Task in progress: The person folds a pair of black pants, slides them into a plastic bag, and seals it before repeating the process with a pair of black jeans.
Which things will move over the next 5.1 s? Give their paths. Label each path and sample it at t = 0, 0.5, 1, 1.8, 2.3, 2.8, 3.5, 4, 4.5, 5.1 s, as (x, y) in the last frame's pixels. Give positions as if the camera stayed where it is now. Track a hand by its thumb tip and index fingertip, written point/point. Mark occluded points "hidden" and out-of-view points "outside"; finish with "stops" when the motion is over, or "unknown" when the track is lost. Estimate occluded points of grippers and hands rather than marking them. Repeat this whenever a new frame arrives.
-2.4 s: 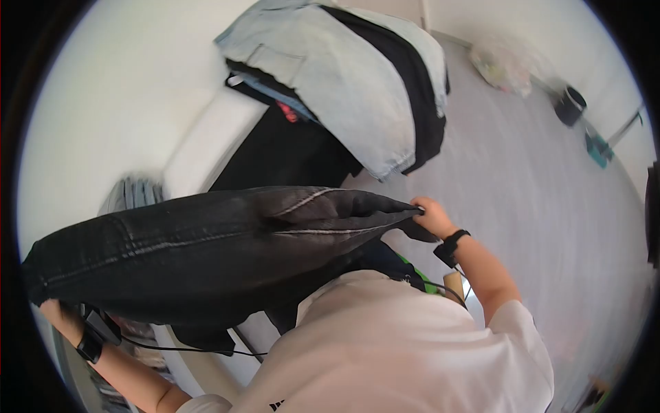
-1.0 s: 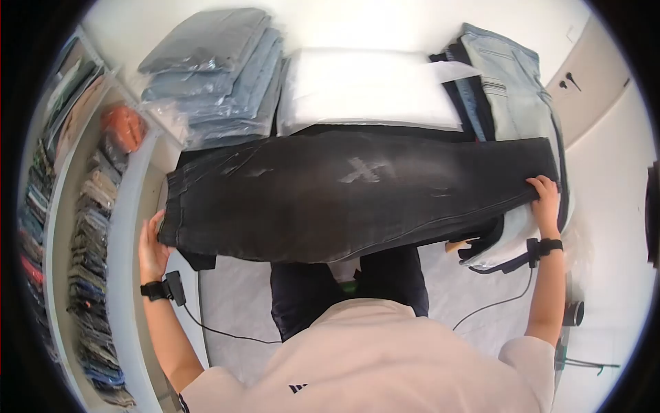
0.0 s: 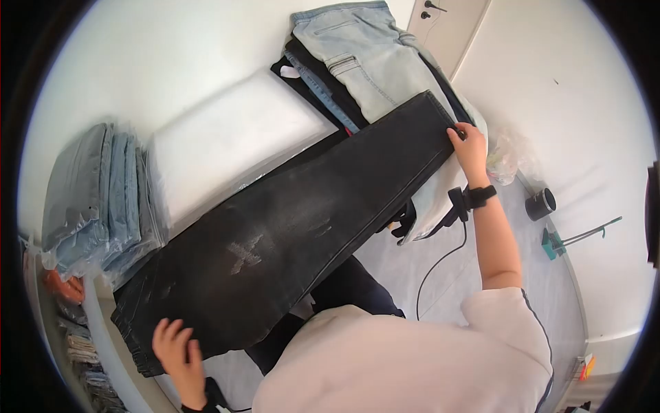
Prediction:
black jeans with elastic waistband: (284, 237) (278, 243) (250, 272) (230, 298) (227, 296) (232, 288) (226, 291) (228, 284) (215, 287) (212, 283)
left hand: (188, 347)/(183, 335) (264, 330)/(258, 302) (248, 321)/(243, 301) unknown
right hand: (450, 131)/(457, 125) (451, 122)/(461, 125) (281, 331)/(256, 312) (268, 363)/(249, 349) (299, 345)/(279, 349) (307, 299)/(282, 297) (281, 314)/(260, 318) (296, 294)/(275, 296) (289, 276)/(281, 268) (289, 270)/(290, 259)

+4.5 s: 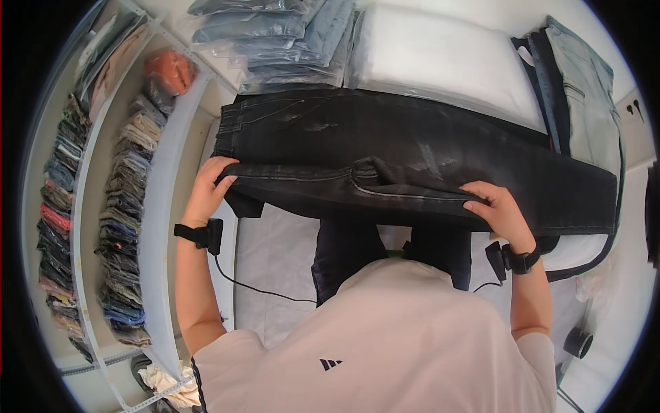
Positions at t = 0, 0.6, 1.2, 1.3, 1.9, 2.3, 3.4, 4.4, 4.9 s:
black jeans with elastic waistband: (397, 158) (390, 152) (401, 150) (402, 147) (390, 150) (385, 142) (451, 177) (431, 165) (450, 159)
left hand: (232, 177)/(230, 165) (238, 147)/(233, 154) (241, 145)/(235, 155) (241, 145)/(234, 155) (243, 148)/(237, 156) (244, 162)/(236, 153) unknown
right hand: (466, 206)/(463, 194) (465, 201)/(470, 194) (360, 190)/(382, 168) (359, 189)/(381, 166) (351, 190)/(341, 168) (350, 178)/(345, 163) (594, 224)/(611, 233) (610, 200)/(601, 191) (624, 173)/(611, 155)

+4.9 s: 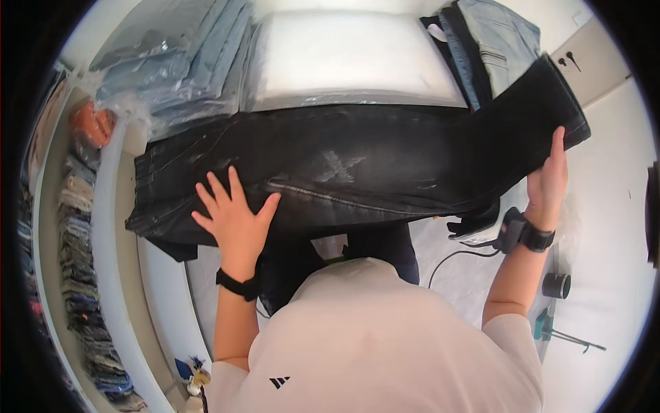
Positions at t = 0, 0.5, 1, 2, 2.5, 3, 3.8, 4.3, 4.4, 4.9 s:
black jeans with elastic waistband: (345, 167) (289, 173) (274, 175) (266, 180) (271, 176) (279, 172) (359, 155) (358, 163) (358, 164) (397, 152)
right hand: (558, 130)/(540, 115) (337, 204)/(322, 162) (301, 226)/(289, 187) (293, 226)/(279, 196) (293, 224)/(283, 194) (297, 223)/(290, 193) (320, 230)/(333, 204) (452, 144)/(432, 144) (440, 136)/(425, 139) (496, 127)/(484, 98)

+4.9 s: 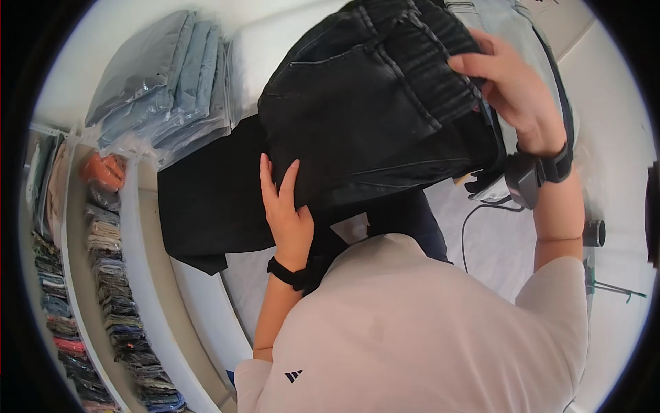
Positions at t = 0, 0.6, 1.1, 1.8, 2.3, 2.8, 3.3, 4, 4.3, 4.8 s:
black jeans with elastic waistband: (366, 116) (371, 136) (365, 135) (347, 145) (349, 149) (358, 139) (362, 141) (371, 155) (369, 157) (375, 151)
left hand: (295, 199)/(294, 161) (293, 204)/(313, 160) (337, 205)/(354, 170) (302, 210)/(287, 197) (301, 216)/(295, 202) (279, 175)/(264, 155) (305, 167)/(282, 148) (336, 200)/(303, 181) (339, 206)/(301, 187) (245, 147)/(252, 173)
right hand: (455, 61)/(438, 38) (467, 109)/(456, 114) (433, 121)/(441, 117) (264, 108)/(277, 90) (258, 94)/(272, 91) (438, 89)/(450, 78) (436, 122)/(427, 127) (447, 163)/(415, 148) (428, 162)/(414, 150) (439, 152)/(421, 143)

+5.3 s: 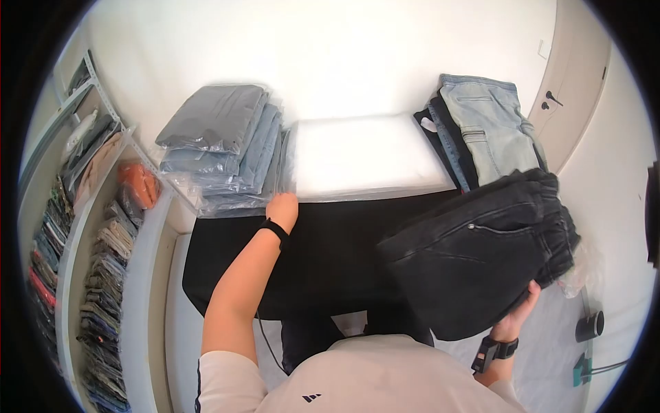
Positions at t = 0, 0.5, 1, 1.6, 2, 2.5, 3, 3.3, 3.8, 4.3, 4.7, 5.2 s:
black jeans with elastic waistband: (480, 253) (519, 261) (519, 270) (516, 276) (481, 284) (389, 315) (387, 310) (386, 308) (388, 289) (388, 279) (388, 280) (386, 255)
translucent plastic zip bag: (363, 158) (378, 241) (372, 236) (388, 231) (385, 230) (408, 219) (413, 217) (412, 214) (388, 222) (379, 203) (392, 208) (384, 208)
left hand: (289, 201)/(288, 200) (376, 243)/(382, 228) (352, 233)/(332, 208) (358, 279)/(356, 265) (347, 260)/(363, 255) (347, 225)/(369, 203) (349, 219)/(381, 207) (359, 209)/(393, 187) (352, 261)/(383, 248) (353, 250)/(388, 240) (378, 240)/(412, 225) (313, 254)/(318, 242)
right hand: (530, 279)/(519, 261) (558, 295)/(551, 279) (555, 304)/(549, 288) (557, 306)/(553, 289) (535, 297)/(525, 281) (438, 284)/(418, 287) (428, 283)/(408, 286) (428, 280)/(409, 284) (439, 255)/(422, 257) (425, 245)/(410, 249) (424, 244)/(411, 249) (436, 229)/(427, 232)

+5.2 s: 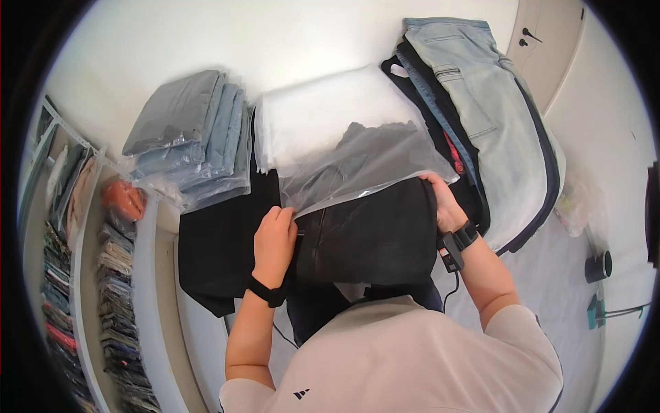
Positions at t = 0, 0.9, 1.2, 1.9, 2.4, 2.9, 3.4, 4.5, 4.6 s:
black jeans with elastic waistband: (369, 210) (365, 192) (359, 174) (368, 148) (362, 151) (353, 146) (341, 139) (342, 165) (342, 165)
translucent plastic zip bag: (356, 160) (352, 159) (340, 146) (372, 151) (375, 158) (369, 167) (358, 164) (359, 185) (361, 185)
left hand: (290, 223)/(293, 209) (298, 229)/(298, 208) (296, 235)/(300, 213) (341, 234)/(345, 219) (329, 238)/(332, 221) (331, 266)/(340, 255) (328, 273)/(341, 266) (298, 264)/(306, 277) (308, 265)/(312, 278)
right hand: (418, 174)/(409, 178) (401, 170)/(396, 169) (386, 155)/(383, 159) (395, 123)/(405, 121) (380, 148)/(391, 130) (366, 137)/(364, 142) (353, 122)/(353, 130) (483, 177)/(482, 172) (475, 178)/(475, 177)

